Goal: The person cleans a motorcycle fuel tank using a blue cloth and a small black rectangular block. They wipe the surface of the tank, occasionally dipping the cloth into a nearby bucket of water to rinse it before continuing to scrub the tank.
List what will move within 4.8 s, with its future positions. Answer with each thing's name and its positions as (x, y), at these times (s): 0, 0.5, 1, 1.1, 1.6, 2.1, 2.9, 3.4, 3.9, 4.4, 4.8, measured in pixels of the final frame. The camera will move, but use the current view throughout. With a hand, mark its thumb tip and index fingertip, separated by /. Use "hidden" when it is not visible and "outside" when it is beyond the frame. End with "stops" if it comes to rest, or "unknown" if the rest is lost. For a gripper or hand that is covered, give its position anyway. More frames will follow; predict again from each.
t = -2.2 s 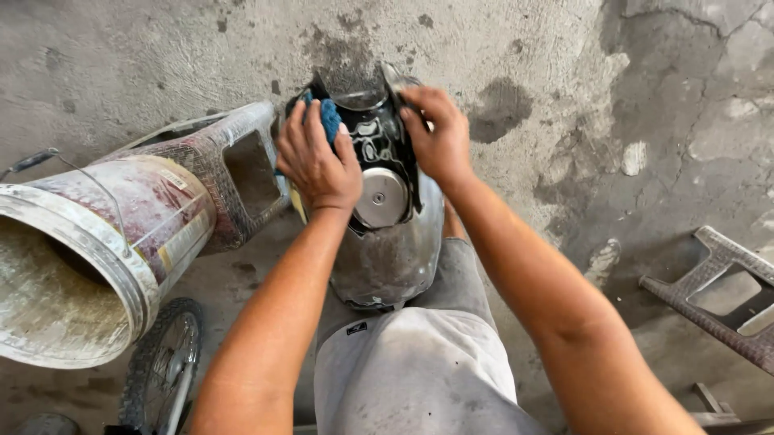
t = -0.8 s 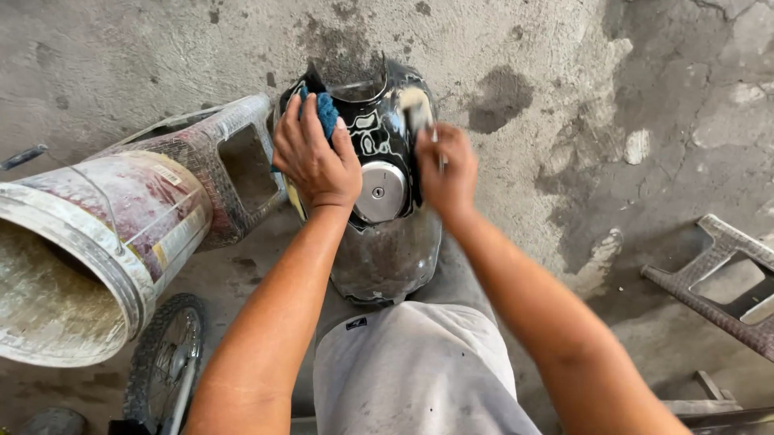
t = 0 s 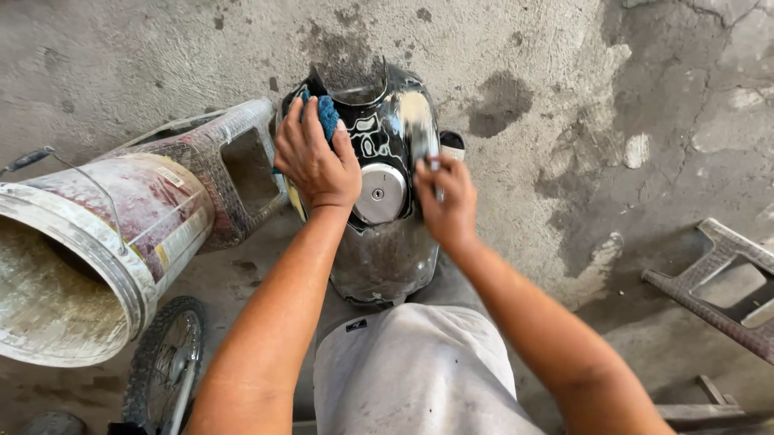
black rectangular sanding block: (426, 155) (421, 154) (421, 149) (418, 190) (419, 153) (409, 109) (386, 77) (384, 70) (390, 75) (392, 87) (390, 90)
right hand: (416, 178)/(418, 173) (411, 179)/(411, 171) (413, 172)/(414, 170) (408, 199)/(410, 190) (410, 168)/(413, 159) (412, 140)/(408, 110) (383, 87)/(393, 61) (367, 84)/(396, 58) (365, 118)/(397, 70) (362, 134)/(395, 80) (360, 146)/(401, 87)

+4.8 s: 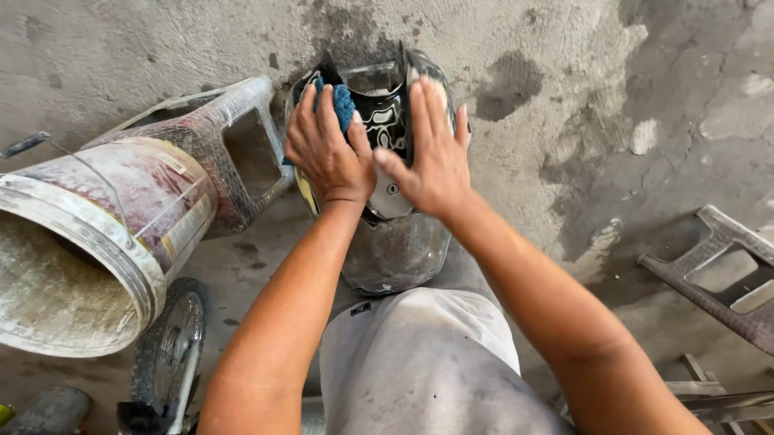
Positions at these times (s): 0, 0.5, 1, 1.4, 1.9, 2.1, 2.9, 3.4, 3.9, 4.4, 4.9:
blue cloth: (342, 105) (345, 107) (344, 106) (342, 109) (343, 105) (347, 110) (361, 119) (443, 191) (430, 205) (423, 185) (422, 176)
black rectangular sanding block: (417, 87) (418, 87) (419, 73) (404, 52) (414, 64) (420, 71) (460, 161) (476, 198) (494, 197) (462, 198) (388, 173)
left hand: (356, 116)/(324, 87) (358, 117)/(328, 88) (357, 119)/(328, 87) (356, 122)/(327, 92) (358, 120)/(327, 87) (362, 121)/(331, 91) (372, 131)/(348, 97) (424, 199)/(457, 177) (448, 242)/(464, 216) (411, 178)/(417, 157) (383, 164)/(401, 154)
right hand: (382, 146)/(428, 82) (383, 145)/(425, 83) (382, 135)/(421, 71) (385, 41)/(408, 42) (397, 24)/(412, 38) (384, 121)/(426, 62) (445, 179)/(463, 143) (473, 207)/(477, 182) (490, 202)/(503, 173) (455, 210)/(483, 176) (413, 189)/(422, 153)

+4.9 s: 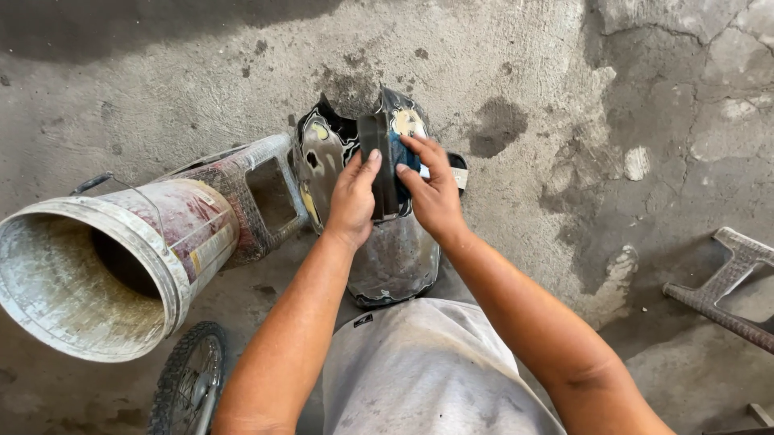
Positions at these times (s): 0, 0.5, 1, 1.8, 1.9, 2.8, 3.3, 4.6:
blue cloth: (406, 163) (407, 130) (384, 88) (448, 144) (461, 164) (332, 258) (211, 266) (183, 234)
black rectangular sanding block: (377, 163) (342, 128) (329, 137) (342, 160) (352, 175) (353, 283) (207, 268) (195, 210)
left hand: (372, 153)/(387, 148) (348, 132)/(326, 112) (342, 148)/(318, 131) (356, 173)/(337, 156) (362, 182)/(342, 162) (336, 263)/(359, 260) (208, 265)/(209, 254) (217, 232)/(213, 213)
right hand: (400, 176)/(404, 143) (400, 160)/(409, 126) (388, 73)/(388, 90) (455, 141)/(460, 131) (466, 161)/(469, 149) (349, 265)/(337, 245) (235, 275)/(194, 237) (181, 246)/(176, 214)

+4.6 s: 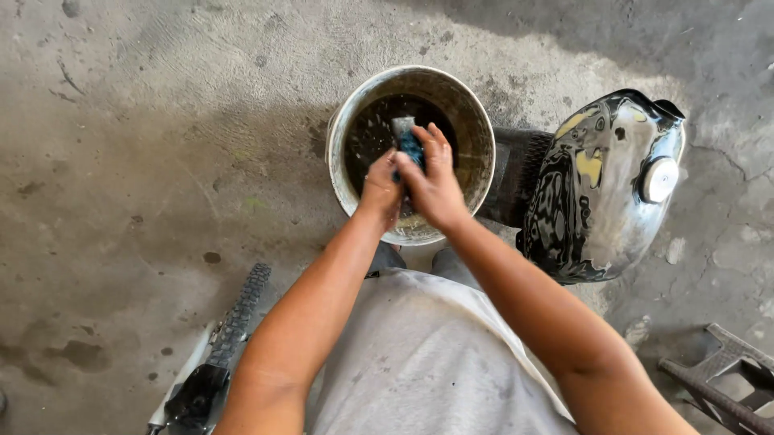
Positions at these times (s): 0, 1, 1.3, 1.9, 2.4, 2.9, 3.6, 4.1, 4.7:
blue cloth: (410, 149) (418, 131) (423, 136) (509, 203) (575, 232) (624, 169) (620, 123) (555, 103) (535, 90)
black rectangular sanding block: (402, 139) (396, 160) (393, 168) (455, 189) (470, 224) (588, 151) (602, 107) (591, 98) (557, 78)
left hand: (412, 165)/(415, 147) (404, 177)/(405, 147) (396, 170)/(395, 147) (456, 200)/(465, 184) (471, 234)/(464, 212) (574, 162)/(595, 138) (588, 125)/(602, 99) (576, 126)/(592, 96) (560, 101)/(552, 84)
right hand: (402, 158)/(416, 129) (403, 113)/(397, 146) (410, 121)/(412, 133) (498, 205)/(511, 188) (569, 230)/(581, 220) (624, 165)/(634, 163) (612, 140)/(623, 124) (568, 98)/(555, 108) (541, 95)/(535, 82)

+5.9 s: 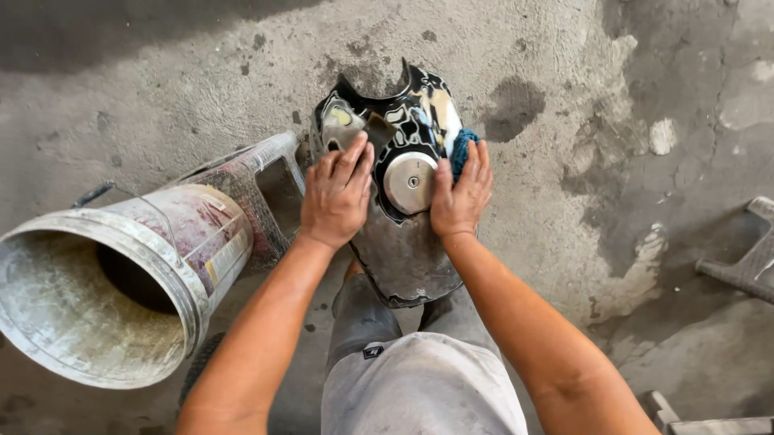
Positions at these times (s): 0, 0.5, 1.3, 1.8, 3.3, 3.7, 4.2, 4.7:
black rectangular sanding block: (375, 133) (415, 134) (432, 115) (432, 132) (397, 147) (413, 136) (423, 118) (414, 92)
left hand: (368, 178)/(369, 147) (375, 159)/(404, 136) (443, 181)/(430, 115) (437, 197)/(434, 131) (390, 224)/(390, 157) (404, 206)/(405, 142) (426, 185)/(415, 124) (443, 159)/(422, 104)
right hand: (440, 165)/(474, 143) (405, 180)/(469, 142) (406, 186)/(470, 145) stops

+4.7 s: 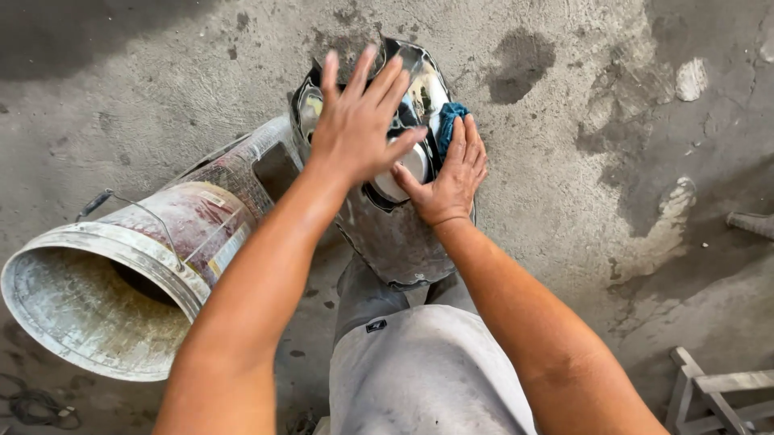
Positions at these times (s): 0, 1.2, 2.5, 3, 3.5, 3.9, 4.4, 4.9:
black rectangular sanding block: (387, 63) (389, 98) hidden hidden (340, 83) (352, 120) (343, 114) (326, 108)
left hand: (425, 134)/(399, 75) (422, 166)/(392, 107) (468, 68)/(412, 29) (464, 67)/(409, 32) (396, 133)/(350, 81) (400, 165)/(353, 120) (400, 154)/(347, 114) (385, 161)/(334, 109)

